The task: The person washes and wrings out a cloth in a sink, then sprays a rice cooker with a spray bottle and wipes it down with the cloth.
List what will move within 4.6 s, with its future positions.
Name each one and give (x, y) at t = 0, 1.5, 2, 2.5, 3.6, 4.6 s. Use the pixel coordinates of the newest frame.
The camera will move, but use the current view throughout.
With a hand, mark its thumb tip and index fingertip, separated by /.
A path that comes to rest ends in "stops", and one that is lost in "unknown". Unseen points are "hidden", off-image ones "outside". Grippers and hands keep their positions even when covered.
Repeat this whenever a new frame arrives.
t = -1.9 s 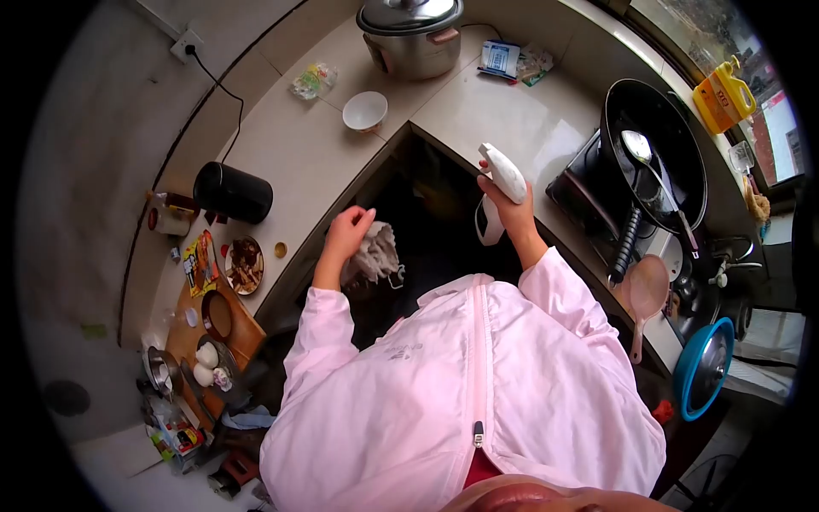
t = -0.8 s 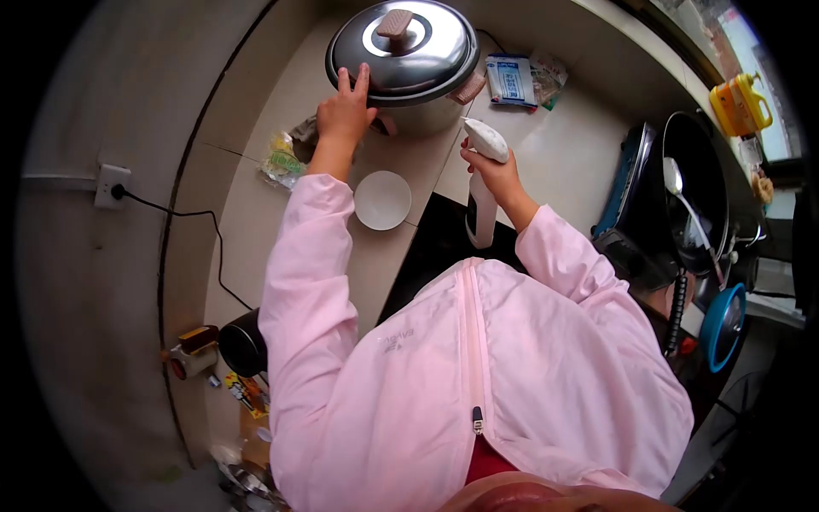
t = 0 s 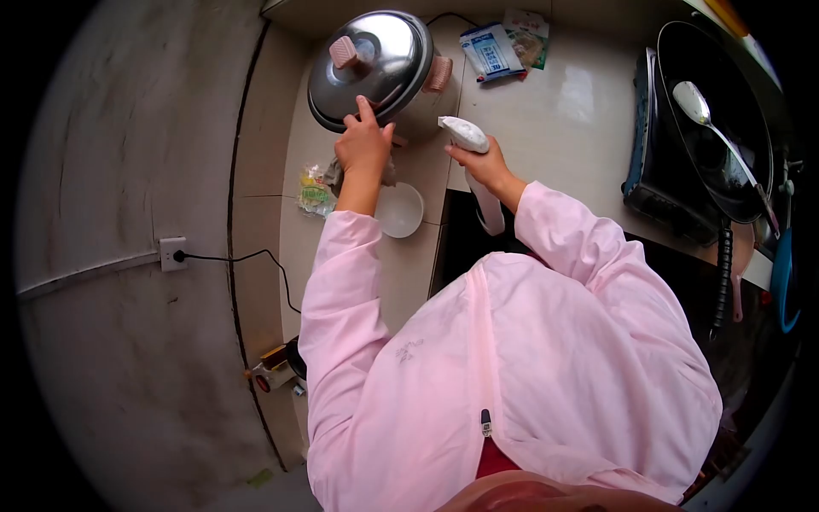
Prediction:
white spray bottle: (479, 174) (486, 184) (484, 176) (462, 173) (459, 173) (538, 177)
grey-beige cloth: (340, 173) (452, 211) (449, 204) (428, 229) (420, 235) (404, 200)
left hand: (390, 130)/(357, 105) (454, 174)/(461, 158) (447, 166)/(450, 150) (418, 190)/(419, 182) (412, 196)/(414, 188) (515, 206)/(496, 183)
right hand: (449, 151)/(454, 146) (482, 199)/(460, 167) (469, 191)/(453, 160) (442, 160)/(444, 152) (443, 166)/(443, 156) (564, 216)/(527, 186)

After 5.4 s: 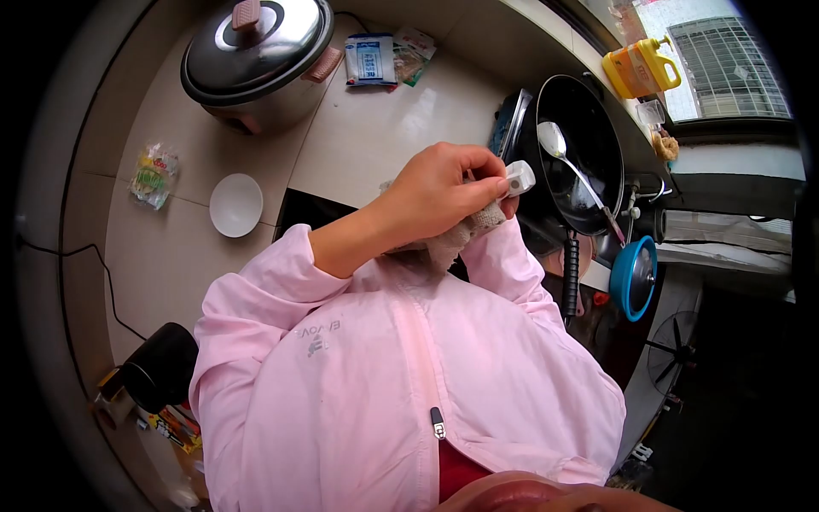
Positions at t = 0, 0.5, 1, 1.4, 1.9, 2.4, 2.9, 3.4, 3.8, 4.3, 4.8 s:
white spray bottle: (512, 184) (487, 194) (450, 219) (443, 216) (433, 201) (409, 177) (368, 166) (323, 158) (314, 160) (311, 160) (333, 155)
grey-beige cloth: (457, 234) (422, 224) (386, 241) (385, 245) (360, 236) (349, 209) (314, 197) (286, 221) (278, 224) (274, 219) (275, 216)
left hand: (508, 186)/(502, 188) (452, 196)/(450, 179) (419, 228)/(413, 198) (405, 216)/(396, 204) (400, 169)/(383, 200) (378, 135)/(384, 158) (299, 111)/(318, 133) (253, 155)/(277, 165) (244, 159)/(269, 170) (243, 155)/(268, 168) (242, 149)/(267, 163)
right hand: (506, 216)/(495, 188) (470, 228)/(455, 186) (426, 232)/(420, 209) (422, 229)/(412, 206) (415, 211)/(401, 184) (386, 194)/(375, 162) (350, 167)/(344, 136) (304, 144)/(308, 138) (294, 148)/(298, 135) (292, 149)/(295, 140) (320, 133)/(323, 128)

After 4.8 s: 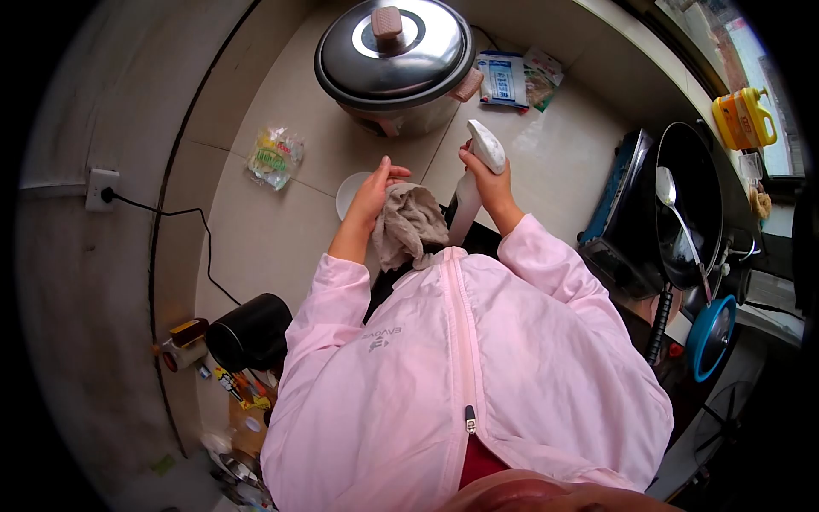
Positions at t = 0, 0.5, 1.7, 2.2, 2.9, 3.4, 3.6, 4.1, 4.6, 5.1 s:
white spray bottle: (473, 177) (491, 181) (511, 158) (507, 155) (531, 182) (463, 169) (444, 162) (443, 153) (460, 145) (469, 139)
grey-beige cloth: (409, 224) (411, 197) (467, 148) (462, 145) (444, 141) (338, 174) (353, 178) (352, 176) (372, 178) (360, 176)
rice cooker with steel lid: (395, 67) (395, 67) (399, 59) (398, 59) (401, 58) (362, 62) (362, 61) (362, 60) (360, 62) (356, 64)
left hand: (384, 156)/(406, 173) (444, 140)/(432, 142) (462, 87)/(480, 96) (451, 94)/(457, 101) (463, 99)/(468, 74) (352, 137)/(377, 108) (351, 142)/(372, 109) (353, 140)/(367, 110) (377, 121)/(330, 121) (370, 121)/(322, 120)
right hand: (463, 154)/(465, 149) (481, 156)/(483, 151) (490, 133)/(493, 113) (487, 131)/(493, 110) (515, 156)/(519, 143) (441, 145)/(440, 129) (420, 138)/(420, 125) (419, 123)/(420, 113) (442, 113)/(444, 104) (451, 108)/(449, 98)

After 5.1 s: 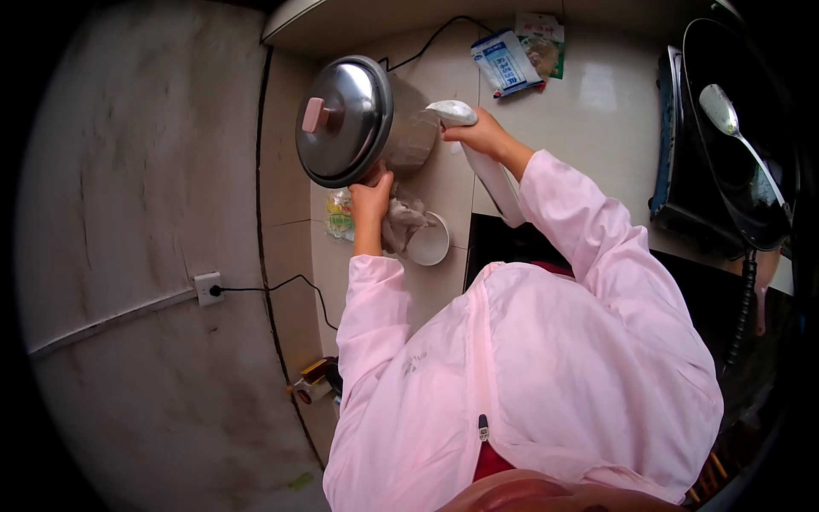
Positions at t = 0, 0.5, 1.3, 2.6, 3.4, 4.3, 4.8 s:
white spray bottle: (480, 156) (459, 132) (494, 166) (492, 202) (446, 209) (457, 197) (448, 191)
grey-beige cloth: (404, 223) (397, 226) (398, 230) (372, 219) (377, 216) (347, 147) (341, 150)
rice cooker with steel lid: (361, 123) (362, 122) (362, 123) (386, 111) (386, 111) (384, 108) (379, 113)
left hand: (389, 174)/(355, 186) (386, 178)/(351, 188) (389, 177)/(354, 184) (348, 185)/(356, 176) (350, 184)/(353, 172) (328, 111)/(339, 111) (326, 102)/(333, 86)
right hand: (446, 136)/(444, 125) (423, 114)/(423, 103) (458, 144)/(460, 138) (463, 193)/(461, 176) (427, 208)/(421, 189) (438, 192)/(429, 168) (438, 192)/(426, 172)

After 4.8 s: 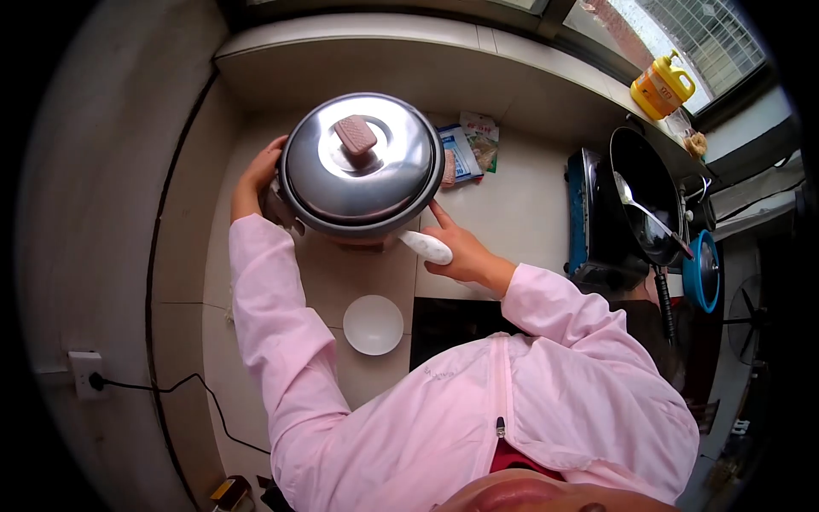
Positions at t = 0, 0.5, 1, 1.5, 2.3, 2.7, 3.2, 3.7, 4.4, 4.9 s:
white spray bottle: (444, 260) (450, 228) (453, 275) (433, 286) (441, 270) (458, 258) (463, 253) (462, 265) (527, 216) (549, 192)
grey-beige cloth: (280, 209) (298, 243) (378, 286) (381, 292) (379, 277) (404, 288) (427, 289) (436, 293) (446, 288) (460, 274)
left hand: (283, 144)/(292, 129) (265, 189)/(267, 175) (347, 246)/(321, 231) (353, 247)/(329, 234) (337, 235)/(337, 223) (376, 250)/(369, 239) (395, 255)/(391, 247) (410, 259)/(404, 252) (410, 259)/(419, 258) (421, 258)/(432, 256)
right hand: (431, 261)/(420, 240) (430, 226)/(415, 207) (421, 275)/(413, 252) (400, 288)/(393, 265) (415, 267)/(410, 247) (432, 258)/(429, 237) (440, 249)/(437, 230) (442, 269)/(435, 248) (539, 189)/(545, 168) (550, 192)/(574, 176)

